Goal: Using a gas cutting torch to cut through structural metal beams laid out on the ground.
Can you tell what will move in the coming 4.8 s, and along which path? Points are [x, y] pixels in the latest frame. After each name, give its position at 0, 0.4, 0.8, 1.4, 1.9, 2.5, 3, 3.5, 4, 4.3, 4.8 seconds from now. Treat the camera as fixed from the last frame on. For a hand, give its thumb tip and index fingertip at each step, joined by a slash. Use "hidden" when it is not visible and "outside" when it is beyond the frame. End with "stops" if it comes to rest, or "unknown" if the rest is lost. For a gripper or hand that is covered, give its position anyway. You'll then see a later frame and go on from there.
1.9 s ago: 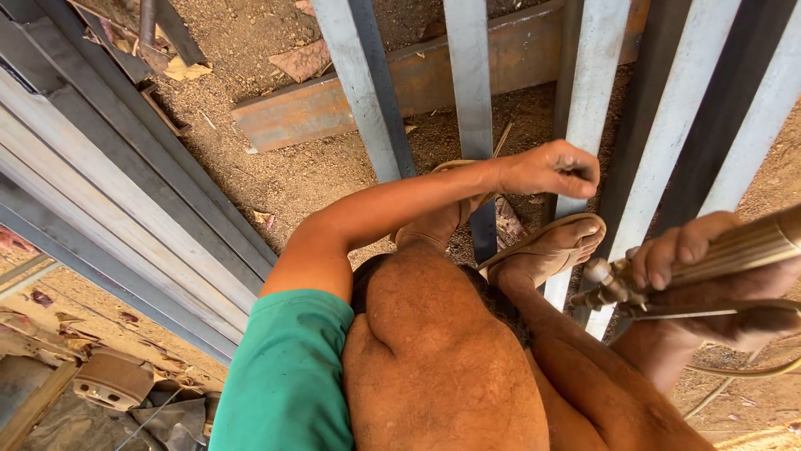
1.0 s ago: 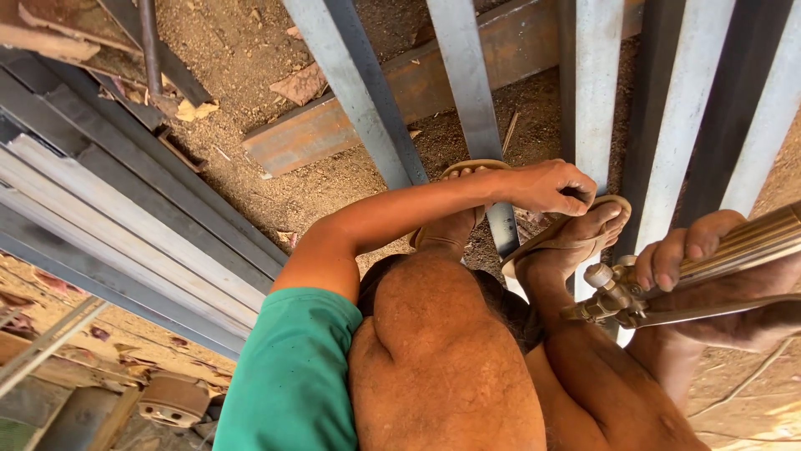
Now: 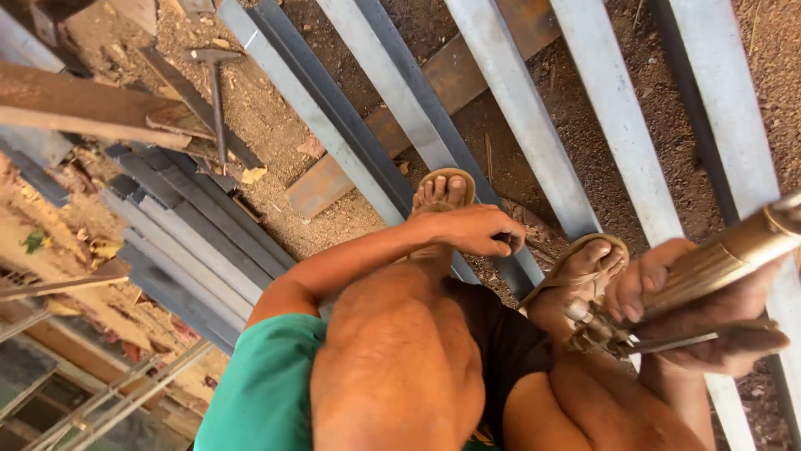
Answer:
brass gas cutting torch: [713, 266] [747, 195] [754, 170] [515, 181] [403, 186] [417, 170] [415, 165] [407, 186] [404, 170] [400, 170] [397, 168]
left hand: [508, 250]/[509, 255] [505, 277]/[499, 276] [469, 310]/[463, 303] [448, 234]/[457, 232] [363, 162]/[387, 158] [383, 128]/[417, 122] [396, 125]/[430, 107] [381, 127]/[413, 122] [390, 126]/[422, 114] [393, 122]/[421, 107] [386, 120]/[416, 111]
right hand: [784, 334]/[652, 287] outside/[757, 140] outside/[750, 152] unknown

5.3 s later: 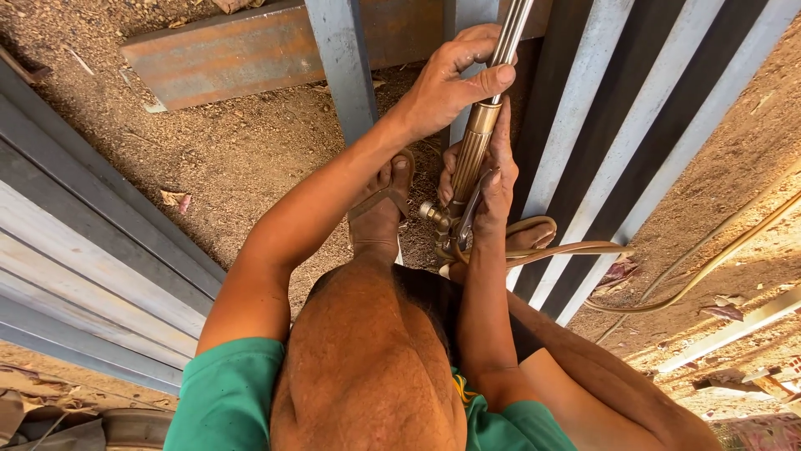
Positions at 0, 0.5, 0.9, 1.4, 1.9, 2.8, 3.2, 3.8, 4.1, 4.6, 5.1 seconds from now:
left hand: [511, 71]/[516, 72] [510, 77]/[518, 72] [508, 75]/[515, 75] [507, 74]/[517, 70] [505, 74]/[508, 75] [507, 71]/[508, 75] [508, 71]/[503, 81] [504, 72]/[506, 75] [503, 73]/[507, 79] stops

